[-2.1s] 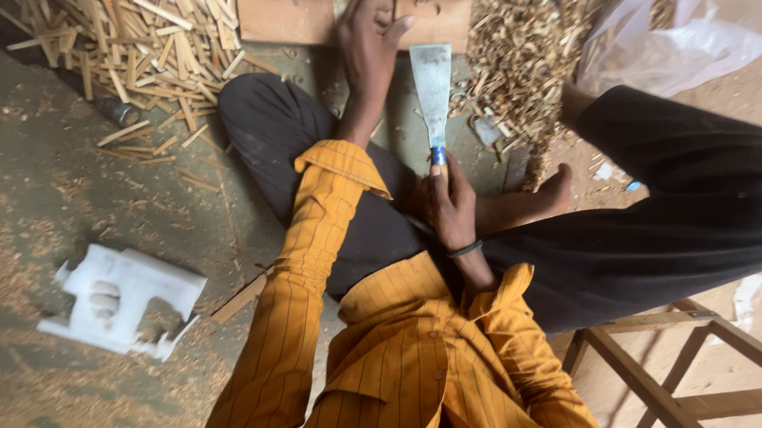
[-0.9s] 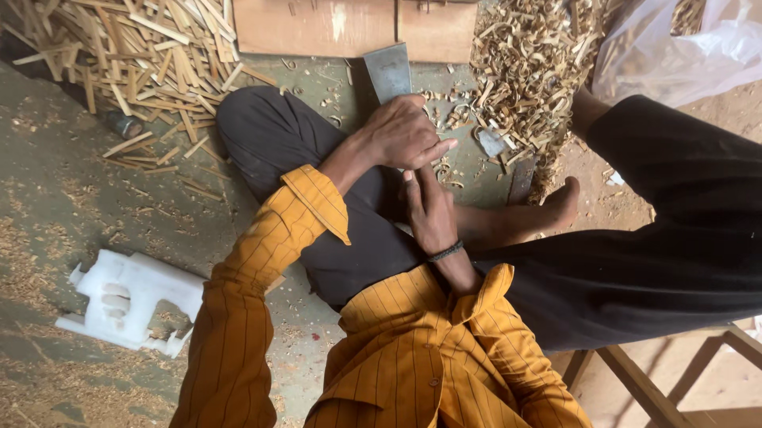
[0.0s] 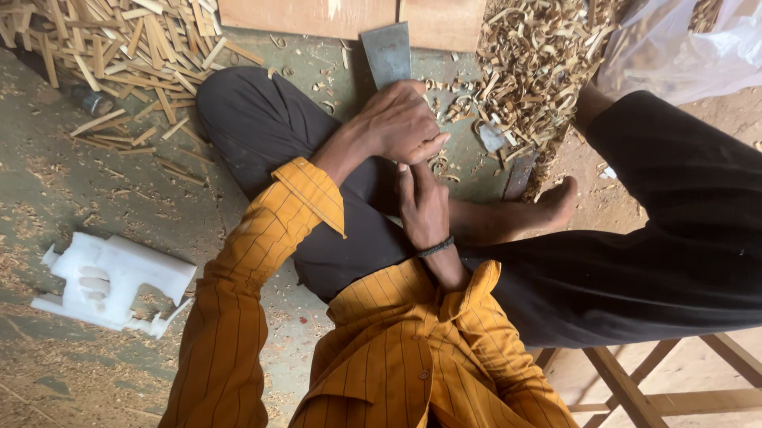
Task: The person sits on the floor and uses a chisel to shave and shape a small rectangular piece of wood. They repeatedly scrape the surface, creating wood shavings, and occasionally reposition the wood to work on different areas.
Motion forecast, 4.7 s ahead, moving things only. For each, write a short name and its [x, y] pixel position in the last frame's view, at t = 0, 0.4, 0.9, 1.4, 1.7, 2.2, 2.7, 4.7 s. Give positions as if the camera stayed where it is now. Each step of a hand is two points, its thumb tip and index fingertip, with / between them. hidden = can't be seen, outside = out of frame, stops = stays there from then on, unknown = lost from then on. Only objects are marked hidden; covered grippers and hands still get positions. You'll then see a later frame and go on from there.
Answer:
wide chisel with wooden handle and blue collar: [400, 113] [398, 74] [406, 111] [406, 103] [408, 71] [439, 119] [470, 149] hidden
small thin wooden stick: [398, 10] [398, 10] [398, 10] [398, 10] [398, 10] [398, 10] [415, 43] hidden
left hand: [442, 137]/[404, 141] [442, 94]/[407, 100] [447, 137]/[409, 141] [447, 127]/[409, 133] [450, 103]/[412, 105] [457, 81]/[450, 83] [404, 40]/[394, 29] unknown
right hand: [404, 166]/[404, 160] [402, 124]/[404, 116] [407, 164]/[404, 164] [407, 156]/[407, 147] [407, 134]/[410, 127] [441, 165]/[428, 161] [460, 196]/[488, 165] [538, 332]/[577, 309]

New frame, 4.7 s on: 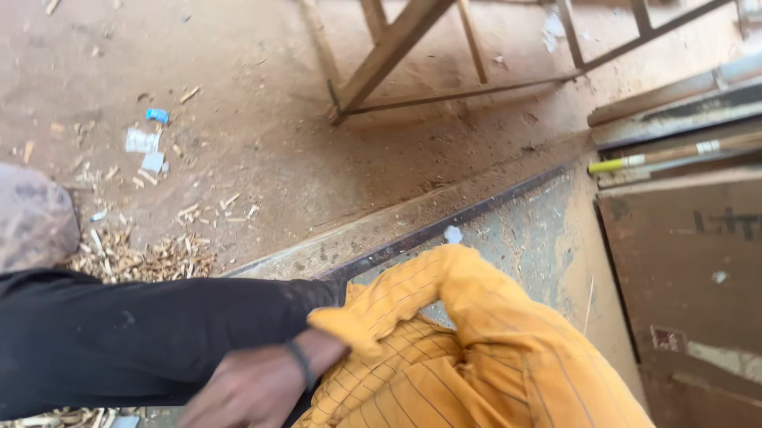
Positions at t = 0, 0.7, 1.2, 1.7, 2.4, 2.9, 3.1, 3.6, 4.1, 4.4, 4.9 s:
wide chisel with wooden handle and blue collar: hidden [135, 347] [146, 340] [141, 342] [112, 363] [139, 357] [183, 358] [157, 369] [153, 328] [60, 303] outside
right hand: outside [215, 361]/[188, 326] [220, 354]/[192, 321] [216, 355]/[186, 320] [206, 372]/[175, 339] [196, 372]/[163, 340] [189, 383]/[153, 356] [176, 391]/[140, 360] [179, 350]/[163, 316] [146, 327]/[128, 303] outside

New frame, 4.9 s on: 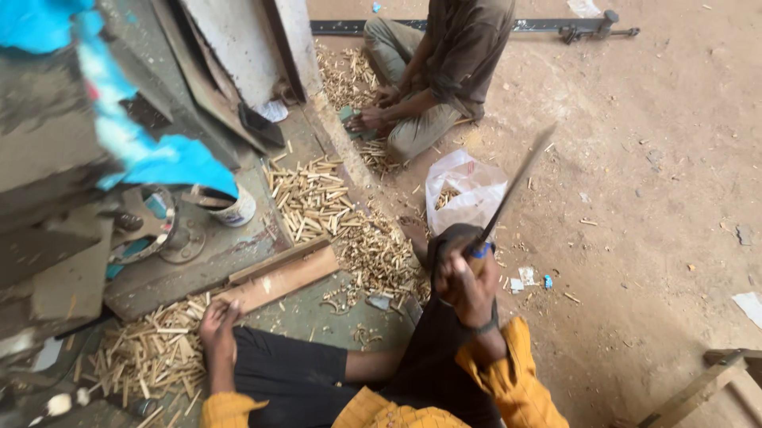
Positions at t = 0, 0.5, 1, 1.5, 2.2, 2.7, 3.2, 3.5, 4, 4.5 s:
wide chisel with wooden handle and blue collar: [498, 216] [426, 130] [406, 167] [400, 190] [394, 201] [394, 197] [398, 200] [398, 197] [397, 195] [391, 193]
small thin wooden stick: [227, 296] [208, 304] [209, 307] [211, 307] [210, 307] [210, 306] [209, 303] stops
left hand: [237, 298]/[232, 296] [214, 320]/[204, 320] [219, 321]/[210, 324] [220, 321]/[211, 325] [220, 323]/[211, 327] [217, 321]/[206, 327] [220, 312]/[205, 313] [218, 308]/[200, 307] [218, 311]/[194, 299] [216, 309]/[199, 299]
right hand: [461, 256]/[460, 255] [416, 130]/[398, 150] [399, 147]/[387, 147] [408, 141]/[388, 165] [387, 137]/[382, 162] [386, 134]/[381, 159] [387, 134]/[383, 160] [386, 133]/[384, 158] [387, 126]/[380, 149] [386, 123]/[378, 142]

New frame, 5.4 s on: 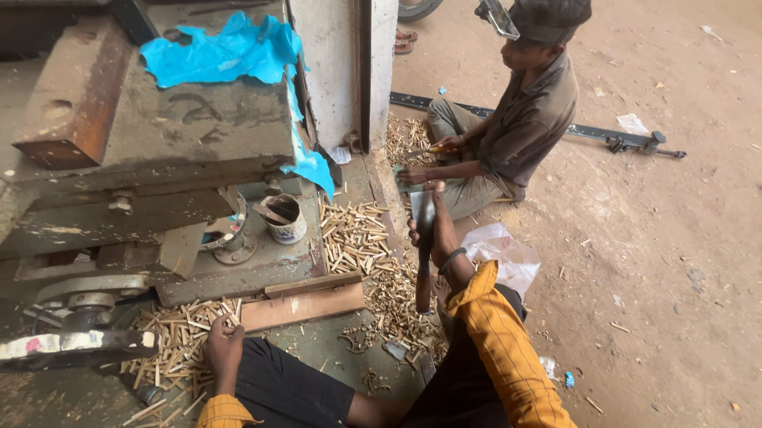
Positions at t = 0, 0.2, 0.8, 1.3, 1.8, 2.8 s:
right hand: [440, 190]/[422, 205] [438, 191]/[425, 200] [439, 197]/[431, 218] [435, 195]/[426, 215] [433, 197]/[424, 218] [436, 193]/[425, 206]

